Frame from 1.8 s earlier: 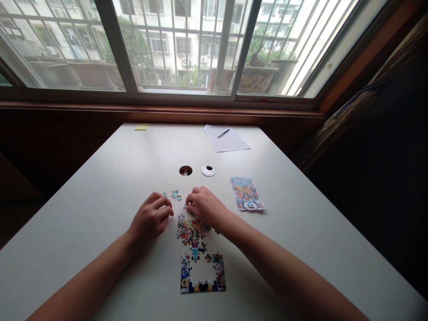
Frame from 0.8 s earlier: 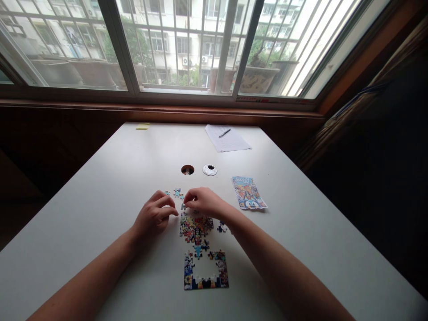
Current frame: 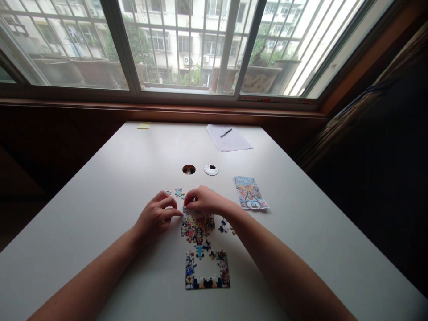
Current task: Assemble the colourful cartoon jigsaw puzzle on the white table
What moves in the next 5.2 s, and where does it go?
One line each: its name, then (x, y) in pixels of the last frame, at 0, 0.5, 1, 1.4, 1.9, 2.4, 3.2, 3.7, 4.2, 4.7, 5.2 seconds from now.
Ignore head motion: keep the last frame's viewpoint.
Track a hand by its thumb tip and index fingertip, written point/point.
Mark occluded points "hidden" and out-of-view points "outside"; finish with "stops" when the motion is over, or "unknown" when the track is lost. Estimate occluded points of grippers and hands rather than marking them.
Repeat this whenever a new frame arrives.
pale blue puzzle piece: (185, 210) (185, 210) (199, 193) (215, 199) stops
left hand: (169, 210)/(184, 216) (170, 211)/(184, 216) (171, 208)/(182, 215) (171, 208)/(181, 214) (171, 207)/(179, 214) (170, 207)/(178, 214) (166, 202)/(174, 211) stops
right hand: (190, 207)/(184, 208) (189, 207)/(184, 208) (202, 191)/(199, 191) (218, 196)/(215, 196) (223, 190)/(219, 192) (217, 193)/(214, 193) (221, 196)/(219, 196) (218, 194)/(217, 198) (206, 200)/(209, 204) stops

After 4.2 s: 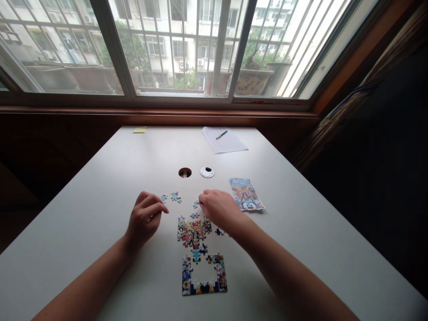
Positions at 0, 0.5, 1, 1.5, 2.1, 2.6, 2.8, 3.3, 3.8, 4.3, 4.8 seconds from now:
blue patterned puzzle piece: hidden hidden hidden (141, 225) (141, 225) (150, 218) (151, 218) (152, 217) hidden hidden hidden
left hand: (160, 206)/(168, 214) (160, 206)/(168, 213) (160, 205)/(167, 213) (140, 193)/(149, 195) (137, 218)/(137, 214) (152, 224)/(145, 218) (154, 222)/(146, 218) (155, 217)/(147, 217) (158, 214)/(146, 216) (160, 213)/(146, 217) (162, 212)/(147, 216)
right hand: (202, 203)/(205, 207) (202, 203)/(205, 207) (204, 204)/(206, 207) (213, 198)/(215, 203) (223, 196)/(222, 200) (221, 201)/(221, 204) (221, 201)/(221, 204) (226, 201)/(226, 203) (234, 207)/(242, 211) (225, 202)/(237, 209) (204, 202)/(203, 202)

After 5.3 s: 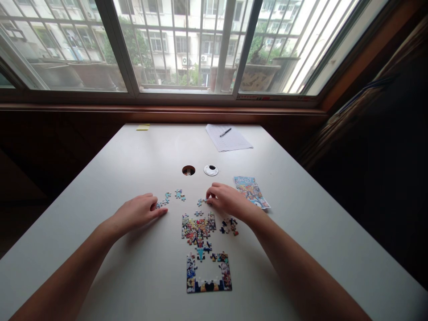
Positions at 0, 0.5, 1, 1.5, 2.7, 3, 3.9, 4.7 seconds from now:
left hand: (168, 209)/(152, 214) (165, 204)/(154, 214) (163, 201)/(155, 211) (160, 197)/(154, 205) (154, 191)/(163, 190) (161, 194)/(166, 194) (164, 197)/(167, 196) (165, 197)/(168, 195)

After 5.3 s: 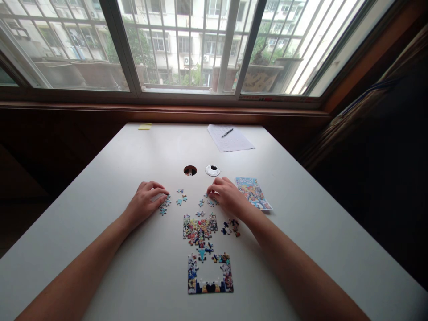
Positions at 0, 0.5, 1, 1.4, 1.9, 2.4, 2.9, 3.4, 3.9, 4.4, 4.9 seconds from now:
left hand: (165, 196)/(168, 195) (164, 194)/(168, 193) (164, 193)/(167, 193) (163, 193)/(167, 192) (162, 192)/(166, 192) (162, 192)/(166, 191) (160, 192)/(166, 191) stops
right hand: (211, 194)/(208, 196) (210, 194)/(207, 195) (218, 184)/(215, 186) (237, 199)/(232, 200) (253, 216)/(247, 214) stops

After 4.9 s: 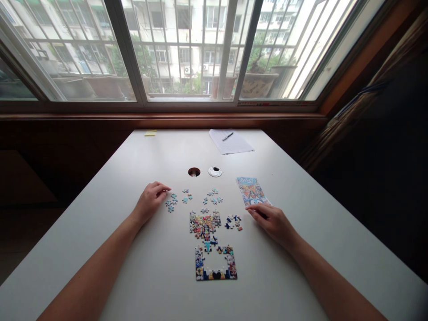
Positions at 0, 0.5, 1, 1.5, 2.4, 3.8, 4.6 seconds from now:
left hand: (165, 191)/(171, 191) (165, 191)/(172, 191) (165, 191)/(171, 191) (166, 191)/(171, 191) (164, 192)/(171, 191) (159, 190)/(167, 188) (179, 200)/(183, 197)

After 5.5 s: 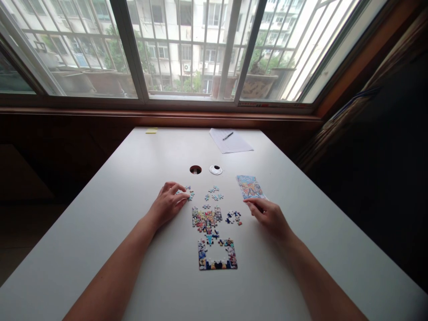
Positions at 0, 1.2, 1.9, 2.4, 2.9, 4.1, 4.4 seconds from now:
left hand: (185, 200)/(191, 198) (186, 199)/(187, 198) (178, 190)/(182, 190) (178, 191)/(182, 190) (179, 193)/(185, 192) stops
right hand: (250, 204)/(244, 203) (195, 200)/(192, 200) (198, 198)/(195, 199) (198, 201)/(194, 201) (197, 202)/(194, 203) (198, 201)/(197, 201) (197, 200)/(197, 200)

